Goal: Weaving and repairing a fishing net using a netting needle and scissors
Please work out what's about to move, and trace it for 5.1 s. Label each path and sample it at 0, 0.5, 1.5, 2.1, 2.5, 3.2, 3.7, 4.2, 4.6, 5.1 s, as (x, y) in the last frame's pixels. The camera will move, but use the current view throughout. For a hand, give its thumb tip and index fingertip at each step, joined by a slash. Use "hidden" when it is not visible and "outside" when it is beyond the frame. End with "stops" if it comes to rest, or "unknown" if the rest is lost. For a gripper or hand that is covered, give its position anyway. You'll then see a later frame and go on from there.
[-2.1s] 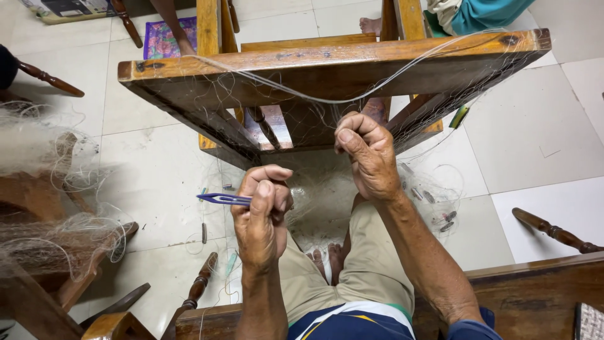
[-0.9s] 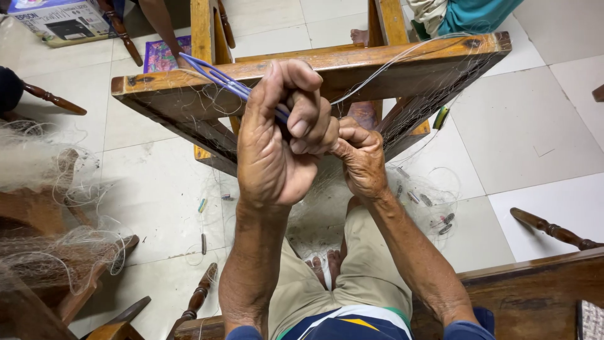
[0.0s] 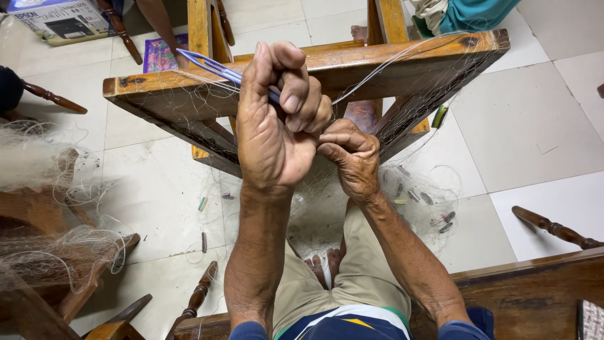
purple netting needle: (240, 79) (244, 71) (236, 85) (207, 187) (254, 196) (260, 221) (225, 214) (247, 209) (250, 207) (274, 217)
clear nylon fishing net: (325, 146) (322, 145) (322, 143) (325, 143) (328, 140) (330, 143) (333, 141) (346, 141) (348, 141) (351, 138)
left hand: (260, 49)/(299, 58) (262, 42)/(300, 52) (249, 65)/(288, 64) (221, 189)/(230, 169) (250, 207)/(251, 187) (260, 229)/(258, 215) (230, 223)/(229, 206) (245, 216)/(249, 203) (245, 211)/(255, 203) (268, 219)/(278, 214)
right hand: (319, 146)/(319, 140) (324, 150)/(320, 145) (330, 148)/(327, 150) (328, 143)/(328, 148) (337, 138)/(336, 141) (339, 136)/(337, 142) (342, 136)/(342, 142) (355, 122)/(355, 130) (361, 119)/(362, 127) (363, 114)/(365, 123)

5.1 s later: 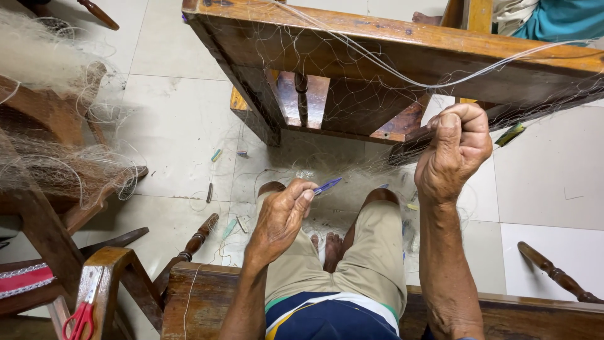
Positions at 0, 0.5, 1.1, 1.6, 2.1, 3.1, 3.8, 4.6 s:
purple netting needle: (315, 192) (296, 163) (288, 163) (286, 140) (269, 169) (293, 160) (228, 154) (257, 166)
clear nylon fishing net: (425, 132) (427, 136) (422, 137) (425, 141) (413, 144) (405, 135) (414, 137) (420, 146)
left hand: (309, 191)/(319, 190) (289, 170)/(298, 157) (273, 165)/(297, 151) (283, 146)/(287, 137) (258, 170)/(266, 156) (288, 169)/(299, 144) (228, 154)/(224, 142) (258, 175)/(255, 163)
right hand: (449, 110)/(446, 120) (450, 124)/(447, 130) (441, 129)/(439, 133) (434, 132)/(429, 139) (422, 140)/(416, 146) (458, 129)/(454, 130) (452, 129)/(455, 130) (428, 143)/(420, 148)

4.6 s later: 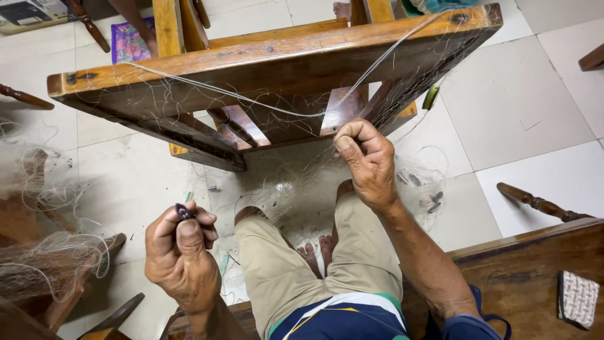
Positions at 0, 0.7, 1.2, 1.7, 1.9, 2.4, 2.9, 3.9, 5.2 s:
purple netting needle: (184, 213) (223, 231) (277, 234) (297, 168) (307, 158) (318, 140) (332, 140) (353, 172) (332, 287)
clear nylon fishing net: (335, 142) (325, 143) (324, 146) (330, 145) (330, 145) (331, 146) (331, 149) (364, 122) (312, 143)
left hand: (187, 222)/(183, 211) (224, 239)/(226, 228) (279, 237)/(281, 226) (290, 175)/(293, 165) (297, 163)/(301, 154) (305, 138)/(302, 139) (309, 130)/(309, 130) (322, 140)/(356, 144) (343, 268)/(345, 263)
right hand: (340, 138)/(337, 144) (332, 137)/(330, 141) (334, 134)/(329, 137) (339, 135)/(334, 143) (338, 136)/(333, 142) (337, 136)/(334, 143) (343, 138)/(341, 138) (331, 165)/(328, 148) (322, 153)/(320, 159)

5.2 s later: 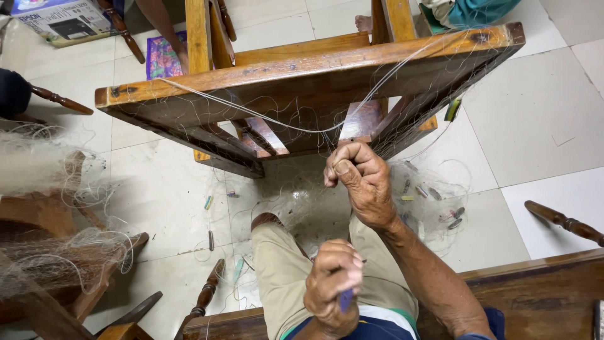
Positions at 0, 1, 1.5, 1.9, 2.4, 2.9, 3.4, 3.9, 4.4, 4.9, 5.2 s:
purple netting needle: (345, 297) (330, 194) (361, 250) (365, 301) (334, 294) (290, 288) (275, 293) (310, 285) (325, 276) (320, 272) (295, 198)
clear nylon fishing net: (330, 153) (331, 156) (327, 156) (323, 157) (323, 158) (322, 158) (321, 159) (319, 161) (318, 163) (320, 163) (326, 162)
left hand: (357, 278)/(359, 274) (327, 201)/(326, 185) (362, 234)/(363, 233) (367, 276)/(368, 282) (333, 278)/(338, 274) (293, 284)/(296, 272) (278, 291)/(283, 277) (310, 282)/(314, 270) (324, 275)/(330, 264) (317, 269)/(325, 261) (290, 203)/(291, 193)
right hand: (340, 163)/(337, 169) (332, 163)/(330, 175) (331, 163)/(329, 171) (328, 166)/(324, 173) (327, 168)/(325, 176) (327, 171)/(326, 176) (326, 173)/(325, 178) (323, 176)/(320, 181) (321, 178)/(318, 184) (326, 176)/(323, 181) (330, 170)/(329, 176)

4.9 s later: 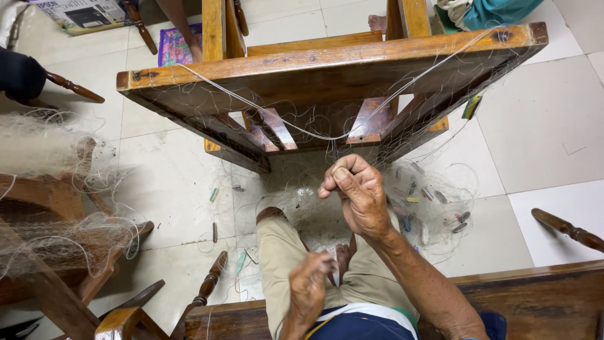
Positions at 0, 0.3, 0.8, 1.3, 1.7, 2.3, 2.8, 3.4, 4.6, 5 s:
purple netting needle: (327, 266) (308, 190) hidden hidden hidden (355, 183) (336, 179) (374, 303) (358, 278) (354, 276)
clear nylon fishing net: (334, 157) (340, 157) (344, 160) (344, 165) (343, 165) (361, 143) (352, 147) (332, 155) stops
left hand: (323, 264)/(332, 256) (302, 196)/(303, 186) (328, 158)/(325, 158) (330, 155)/(325, 160) (330, 155)/(324, 160) (351, 188)/(345, 164) (352, 200)/(357, 197) (377, 284)/(375, 288) (355, 278)/(360, 273) (354, 276)/(359, 271)
right hand: (339, 171)/(336, 175) (343, 165)/(342, 171) (348, 165)/(346, 170) (349, 167)/(348, 171) (349, 168)/(346, 174) (351, 165)/(343, 169) (357, 181)/(333, 174) (340, 168)/(338, 172) (340, 160)/(339, 165) (335, 164)/(333, 171)

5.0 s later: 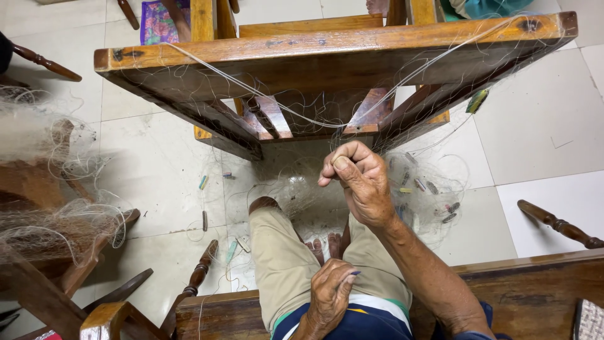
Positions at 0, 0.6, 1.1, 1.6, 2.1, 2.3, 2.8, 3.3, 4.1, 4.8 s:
purple netting needle: (352, 274) (341, 270) (336, 273) (332, 270) (332, 270) (330, 269) (332, 269) (325, 270) (301, 148) (307, 120)
clear nylon fishing net: (333, 148) (335, 141) (336, 139) (342, 134) (337, 133) (338, 133) (338, 132) (337, 134) (341, 150) (345, 150)
left hand: (352, 274)/(357, 269) (340, 273)/(345, 266) (337, 275)/(340, 267) (333, 273)/(337, 265) (333, 274)/(336, 265) (331, 273)/(334, 264) (331, 273)/(334, 265) (324, 275)/(327, 268) (318, 141)/(316, 125) (329, 114)/(338, 111)
right hand: (337, 160)/(335, 167) (338, 156)/(337, 161) (340, 155)/(337, 155) (350, 146)/(338, 148) (340, 140)/(341, 144) (345, 137)/(346, 143) (347, 139)/(346, 142) (342, 147)/(332, 146) (345, 162)/(340, 161) (353, 160)/(345, 159)

